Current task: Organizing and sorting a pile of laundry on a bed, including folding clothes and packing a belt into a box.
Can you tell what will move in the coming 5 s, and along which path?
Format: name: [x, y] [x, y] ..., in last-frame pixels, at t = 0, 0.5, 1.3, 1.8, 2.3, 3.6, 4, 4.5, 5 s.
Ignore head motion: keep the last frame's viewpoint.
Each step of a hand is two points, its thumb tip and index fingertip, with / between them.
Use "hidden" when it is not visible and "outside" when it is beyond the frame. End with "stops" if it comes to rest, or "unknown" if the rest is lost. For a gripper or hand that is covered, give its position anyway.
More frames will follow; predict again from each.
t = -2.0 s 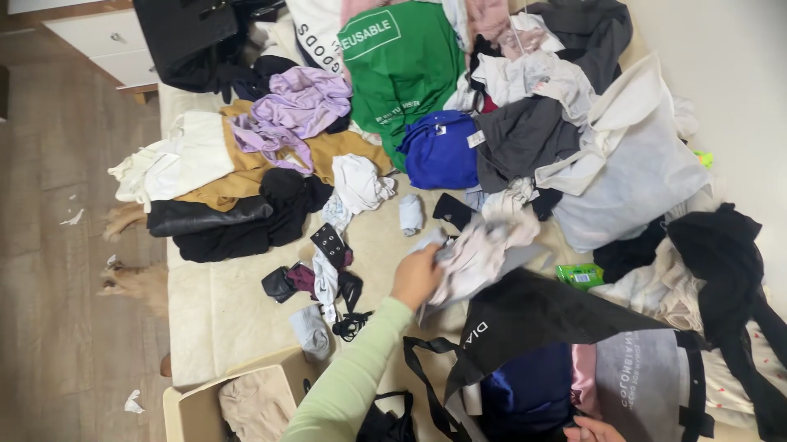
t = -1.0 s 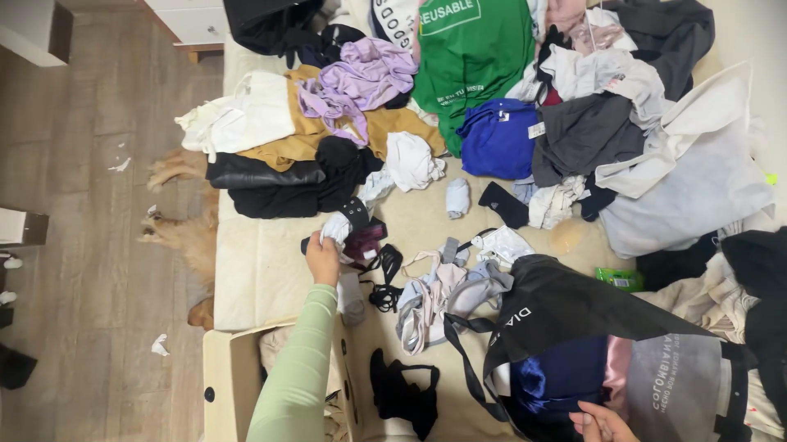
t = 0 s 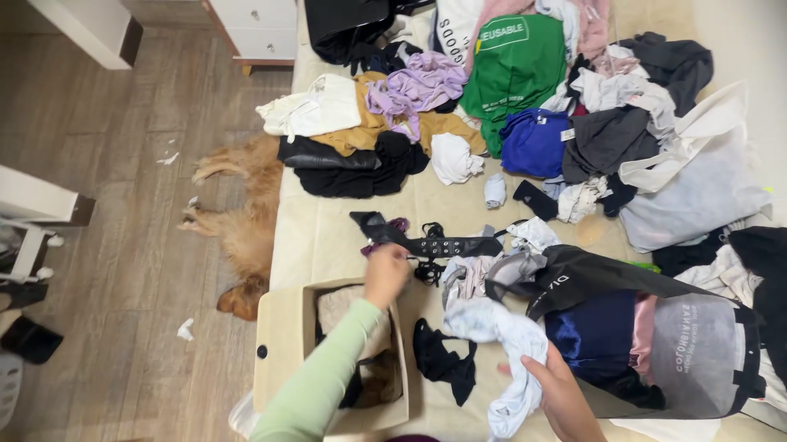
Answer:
wide black eyelet belt: [424, 246] [400, 225] outside outside outside outside outside outside outside
white and blue floral top: [510, 350] [465, 299] stops
left hand: [404, 262]/[410, 253] [362, 194]/[366, 196] outside outside unknown

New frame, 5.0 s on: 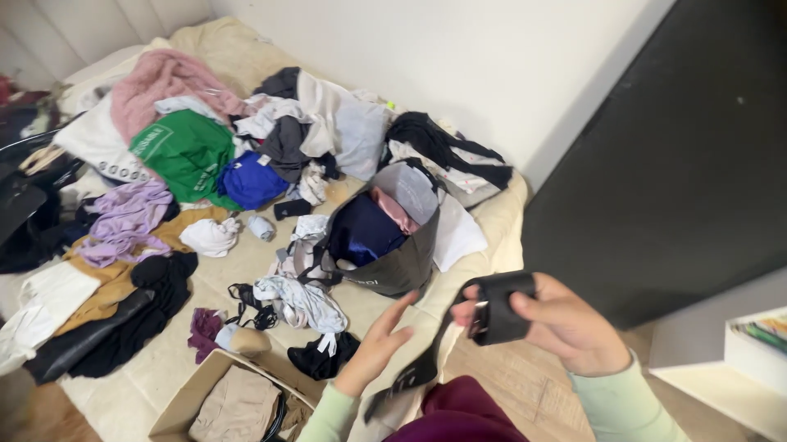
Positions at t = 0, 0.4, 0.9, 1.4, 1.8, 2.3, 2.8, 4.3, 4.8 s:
wide black eyelet belt: [489, 313] [577, 337] outside outside outside outside [676, 432] [570, 398] [492, 340]
left hand: [412, 332]/[414, 302] [535, 379]/[533, 379] outside [697, 377]/outside outside outside [704, 390]/[750, 426] [549, 379]/[557, 383] [485, 336]/[481, 330]
right hand: [514, 299]/[468, 294] [617, 340]/[566, 308] outside/[716, 406] outside outside outside/[785, 441] outside [570, 405]/[573, 403] [512, 355]/[497, 337]

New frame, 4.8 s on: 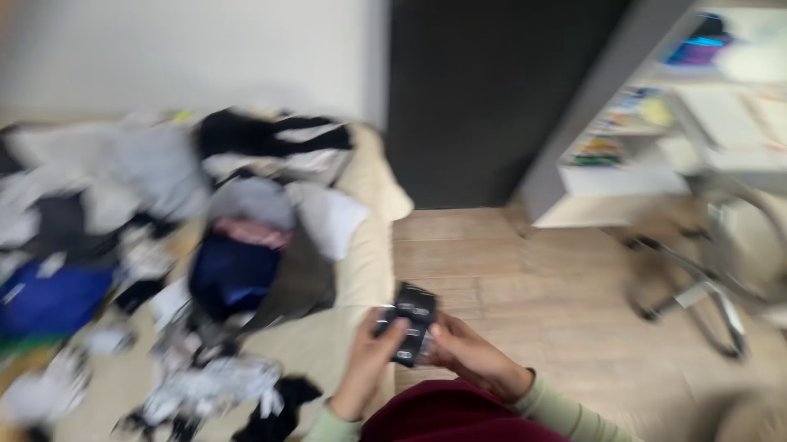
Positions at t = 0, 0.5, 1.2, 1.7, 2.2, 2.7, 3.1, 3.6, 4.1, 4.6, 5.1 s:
wide black eyelet belt: [411, 323] [335, 321] [257, 321] hidden hidden hidden hidden hidden hidden hidden hidden
white and blue floral top: [215, 390] [215, 390] [215, 390] [215, 390] [215, 390] [215, 390] [215, 390] [215, 390] [189, 398] outside outside
small white strappy top: [172, 302] [172, 302] [172, 302] [172, 302] [172, 302] [172, 302] [172, 302] [168, 314] [178, 216] [164, 212] [221, 329]
black tote bag with clothes: [261, 255] [261, 255] [256, 246] [258, 244] [259, 239] [258, 249] stops
left hand: [404, 323]/[398, 318] [326, 327]/[320, 345] [271, 323]/[284, 338] [289, 323]/[296, 330] [297, 301]/[304, 312] [283, 308]/[297, 331] [276, 400]/[277, 405] [298, 439]/[289, 435] [218, 384]/[216, 394] outside outside
right hand: [431, 331]/[414, 314] [334, 316]/[327, 319] [268, 315]/[271, 305] [311, 313]/[319, 314] [319, 299]/[322, 294] [285, 306]/[291, 301] [146, 310]/[164, 308] [189, 314]/[186, 307] [182, 205]/[180, 197] [151, 200]/[145, 193] [197, 314]/[201, 311]

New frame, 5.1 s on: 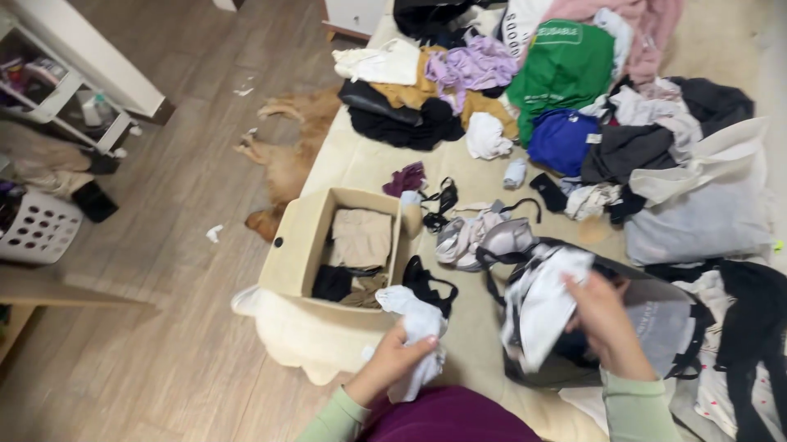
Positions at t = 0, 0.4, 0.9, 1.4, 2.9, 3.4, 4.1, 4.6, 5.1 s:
white and blue floral top: [414, 338] [401, 368] [352, 395] [411, 277] [394, 258] [442, 328] [493, 297] [430, 331] [455, 369]
small white strappy top: [547, 301] [466, 204] stops
left hand: [431, 336]/[425, 338] [407, 393]/[389, 389] [261, 336]/[230, 349] [327, 285]/[323, 283] [401, 227]/[401, 222] [394, 259]/[395, 268] [421, 254]/[455, 261] [431, 322]/[434, 319] [438, 353]/[455, 354]
right hand: [563, 278]/[562, 277] [390, 393]/[380, 345] outside/[467, 430] [464, 314]/[483, 334] [405, 301]/[415, 299] [492, 294]/[499, 266] [598, 330]/[596, 281] [468, 332]/[476, 313] [461, 355]/[466, 357]

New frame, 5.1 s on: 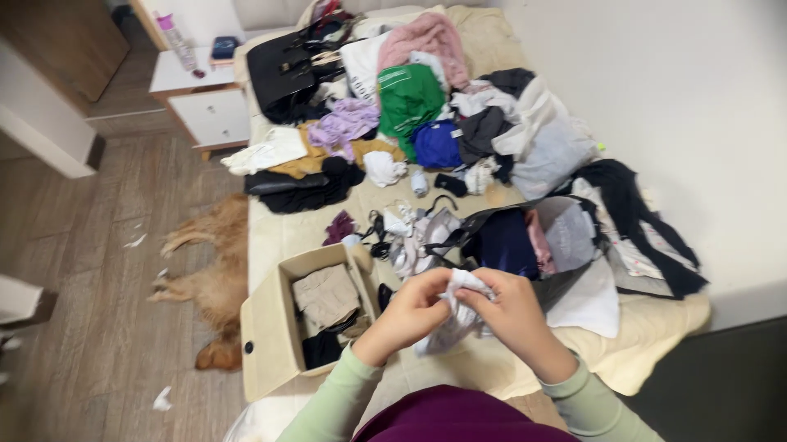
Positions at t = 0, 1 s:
white and blue floral top: [460, 307] [435, 295]
left hand: [442, 304]/[453, 295] [339, 294]/[337, 295]
right hand: [457, 293]/[462, 295] [564, 256]/[550, 255]

